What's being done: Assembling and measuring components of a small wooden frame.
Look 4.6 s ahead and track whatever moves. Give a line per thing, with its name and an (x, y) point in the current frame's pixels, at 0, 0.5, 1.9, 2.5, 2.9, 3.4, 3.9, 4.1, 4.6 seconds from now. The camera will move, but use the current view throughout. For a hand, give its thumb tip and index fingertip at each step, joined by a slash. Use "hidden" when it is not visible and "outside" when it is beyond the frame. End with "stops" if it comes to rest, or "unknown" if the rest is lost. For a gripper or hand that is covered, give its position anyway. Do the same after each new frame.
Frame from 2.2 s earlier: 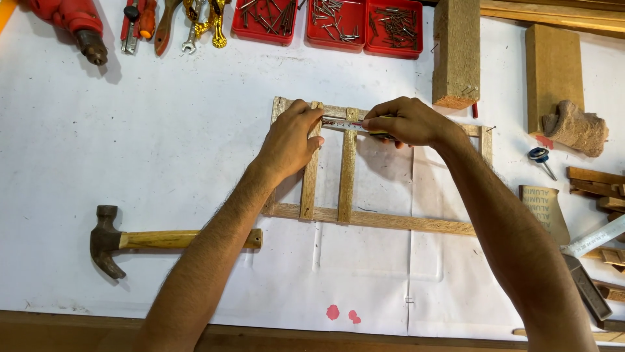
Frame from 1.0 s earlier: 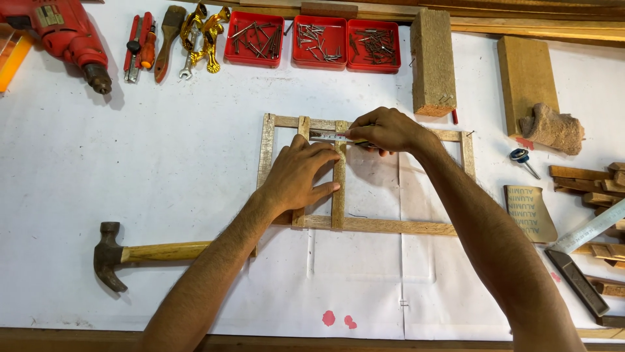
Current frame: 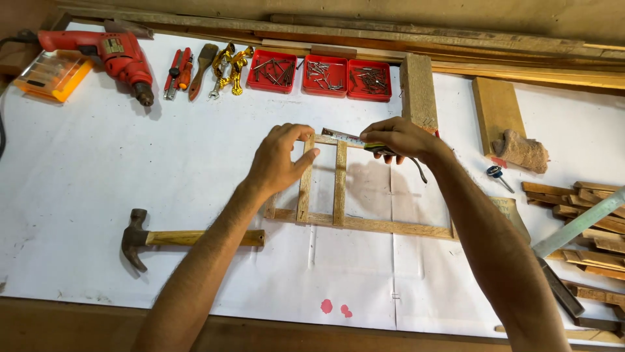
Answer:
black and green tape measure: (381, 148) (285, 163) (197, 191) (210, 184) stops
left hand: (317, 154)/(311, 134) (252, 193)/(243, 159) (187, 185)/(180, 165) (261, 162)/(259, 148) (301, 152)/(295, 140) (351, 112)/(347, 105) (366, 107)/(365, 101) (369, 102)/(369, 98) (369, 99)/(371, 94)
right hand: (366, 134)/(363, 142) (267, 194)/(274, 154) (229, 194)/(219, 155) (353, 185)/(354, 155) (396, 147)/(399, 133) (409, 119)/(411, 115) (398, 103)/(395, 103) (391, 100)/(393, 99) (395, 99)/(400, 102)

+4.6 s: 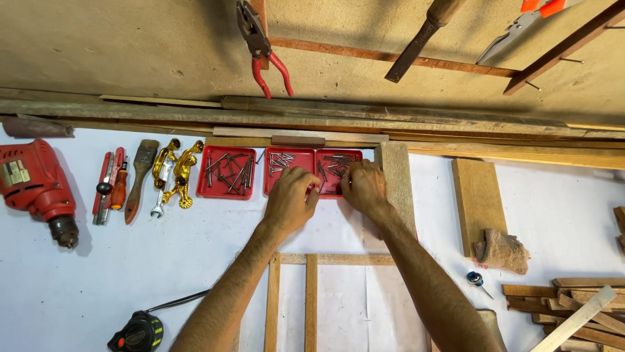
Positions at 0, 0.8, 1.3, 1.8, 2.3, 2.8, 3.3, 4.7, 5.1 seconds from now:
small metal nail: hidden hidden (342, 170) (313, 313) outside (384, 336) outside outside (206, 318)
left hand: (314, 191)/(316, 185) (312, 196)/(317, 185) (328, 187)/(330, 159) (304, 327)/(310, 313) outside (390, 343)/(387, 333) outside/(296, 350) outside (206, 324)/(204, 313)
right hand: (347, 175)/(352, 176) (351, 169)/(348, 167) (345, 170)/(343, 173) (324, 320)/(323, 319) outside (438, 347)/(439, 339) outside/(338, 346) outside outside

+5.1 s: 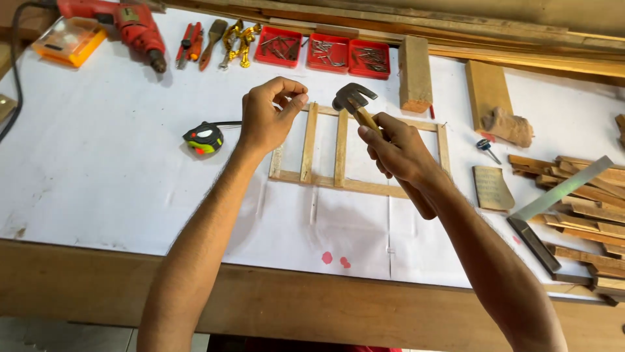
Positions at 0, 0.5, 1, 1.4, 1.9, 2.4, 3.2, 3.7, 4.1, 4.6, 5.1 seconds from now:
claw hammer with wooden handle: (379, 138) (400, 136) (397, 134) (397, 135) (397, 133) (392, 129) (381, 139) (390, 121) (392, 129) (396, 115) (392, 122)
small metal nail: (305, 94) (347, 114) (351, 119) stops
left hand: (305, 96)/(303, 91) (347, 112)/(348, 109) (353, 117)/(353, 114) (352, 116)/(352, 115) (351, 117)/(351, 115) (353, 119)/(347, 121) (351, 119)/(347, 120) (351, 118)/(347, 120) (348, 122)/(344, 116) (350, 159)/(344, 139) (355, 162)/(347, 140)
right hand: (361, 127)/(365, 140) (389, 120)/(390, 133) (388, 116)/(390, 131) (389, 118)/(390, 131) (389, 118)/(389, 130) (382, 113)/(382, 122) (373, 124)/(376, 136) (381, 106)/(383, 121) (382, 114)/(384, 128) (385, 99)/(386, 116) (381, 108)/(384, 125)

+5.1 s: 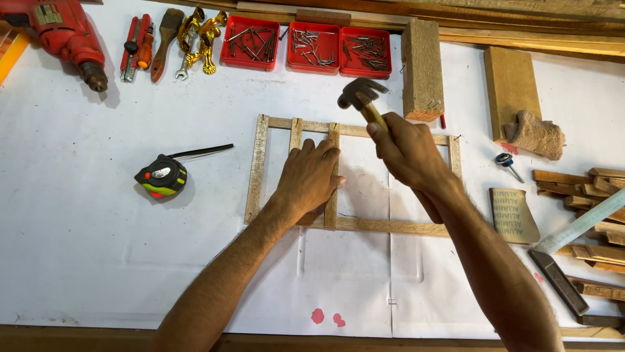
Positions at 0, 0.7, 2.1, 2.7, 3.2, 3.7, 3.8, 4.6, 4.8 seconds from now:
claw hammer with wooden handle: (388, 140) (394, 131) (561, 237) (551, 215) (533, 226) stops
folded piece of sandpaper: (514, 215) (514, 215) (514, 215) (513, 204) (543, 195) (426, 179) (379, 172) (326, 192) (328, 172)
left hand: (342, 183)/(332, 154) (343, 182)/(335, 154) (523, 213)/(532, 177) (509, 217)/(497, 176) (544, 193)/(531, 164) (404, 174)/(405, 148) (354, 168)/(362, 146) (310, 207)/(312, 186) (315, 191)/(317, 166)
right hand: (372, 125)/(377, 143) (379, 117)/(383, 137) (542, 221)/(547, 219) (538, 204)/(553, 207) (613, 191)/(586, 191) (448, 192)/(438, 162) (399, 192)/(391, 166) (351, 204)/(333, 189) (348, 183)/(336, 175)

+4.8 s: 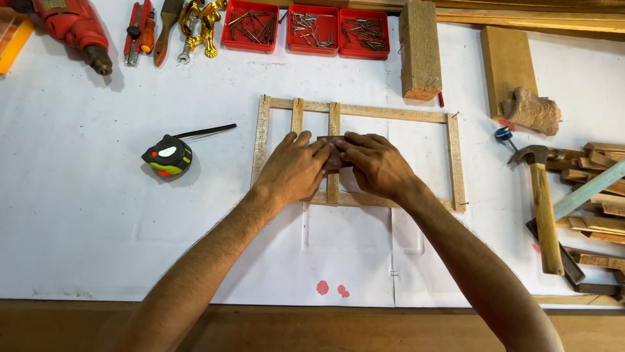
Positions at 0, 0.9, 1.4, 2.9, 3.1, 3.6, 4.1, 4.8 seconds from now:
folded piece of sandpaper: (335, 153) (332, 172) (332, 135) (333, 135) (333, 152) (334, 147) (340, 128) (335, 163)
left hand: (322, 171)/(324, 146) (314, 184)/(324, 164) (315, 151)/(326, 132) (311, 154)/(324, 131) (308, 173)/(321, 146) (312, 163)/(325, 141) (313, 143)/(326, 124) (316, 176)/(324, 160)
right hand: (356, 163)/(343, 154) (349, 185)/(336, 169) (353, 150)/(338, 130) (358, 149)/(340, 132) (356, 166)/(338, 151) (355, 162)/(339, 145) (356, 144)/(342, 124) (359, 179)/(342, 159)

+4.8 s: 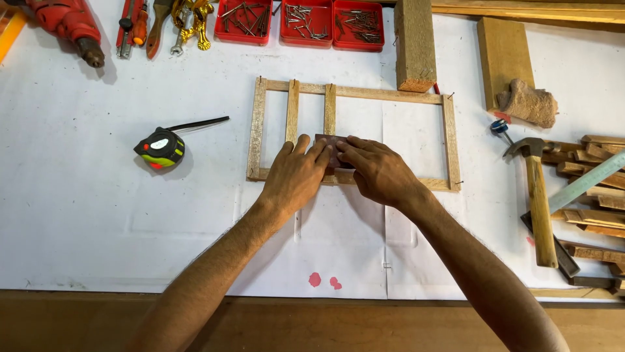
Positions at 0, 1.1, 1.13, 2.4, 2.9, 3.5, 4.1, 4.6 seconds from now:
folded piece of sandpaper: (334, 152) (331, 163) (330, 161) (327, 132) (167, 208) (132, 239) (104, 231) (104, 231)
left hand: (315, 165)/(323, 149) (313, 180)/(318, 160) (313, 177)/(319, 157) (296, 99)/(292, 96) (110, 183)/(114, 183) (118, 240)/(86, 225) (145, 196)/(121, 176) (312, 195)/(308, 171)
right hand: (358, 168)/(341, 148) (364, 178)/(338, 161) (363, 176)/(337, 158) (361, 120)/(351, 111) (188, 186)/(194, 184) (149, 225)/(148, 215) (212, 183)/(207, 171) (331, 170)/(325, 152)

